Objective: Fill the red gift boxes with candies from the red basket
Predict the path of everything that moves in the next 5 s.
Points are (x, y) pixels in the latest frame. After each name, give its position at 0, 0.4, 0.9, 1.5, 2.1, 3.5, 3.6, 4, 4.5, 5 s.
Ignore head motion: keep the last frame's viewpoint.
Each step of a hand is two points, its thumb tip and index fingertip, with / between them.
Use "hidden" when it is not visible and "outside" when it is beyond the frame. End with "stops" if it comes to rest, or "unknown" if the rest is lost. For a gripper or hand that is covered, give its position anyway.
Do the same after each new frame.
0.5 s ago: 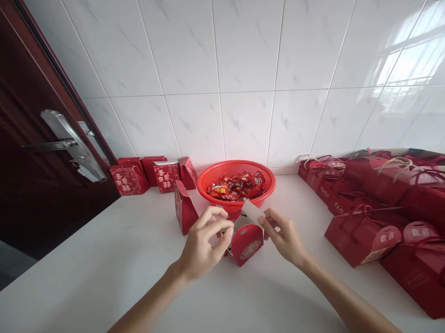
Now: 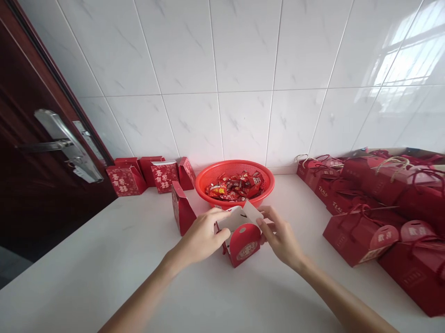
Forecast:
orange-red candy packet: hidden hidden hidden hidden hidden hidden hidden (242, 193) (239, 185) (242, 180)
left hand: (225, 230)/(236, 210) (233, 225)/(233, 208) (220, 237)/(227, 215) (217, 256)/(226, 220) (217, 255)/(225, 219) (218, 220)/(222, 216) (215, 215)/(214, 224) (212, 213)/(211, 224) (218, 199)/(218, 206) (240, 207)/(246, 199)
right hand: (259, 218)/(254, 215) (261, 228)/(246, 229) (256, 231)/(250, 242) (257, 251)/(252, 227) (256, 251)/(253, 221) (256, 179)/(254, 178) (249, 186)/(250, 181) (243, 200)/(238, 194) (243, 172)/(238, 169) (246, 169)/(241, 167)

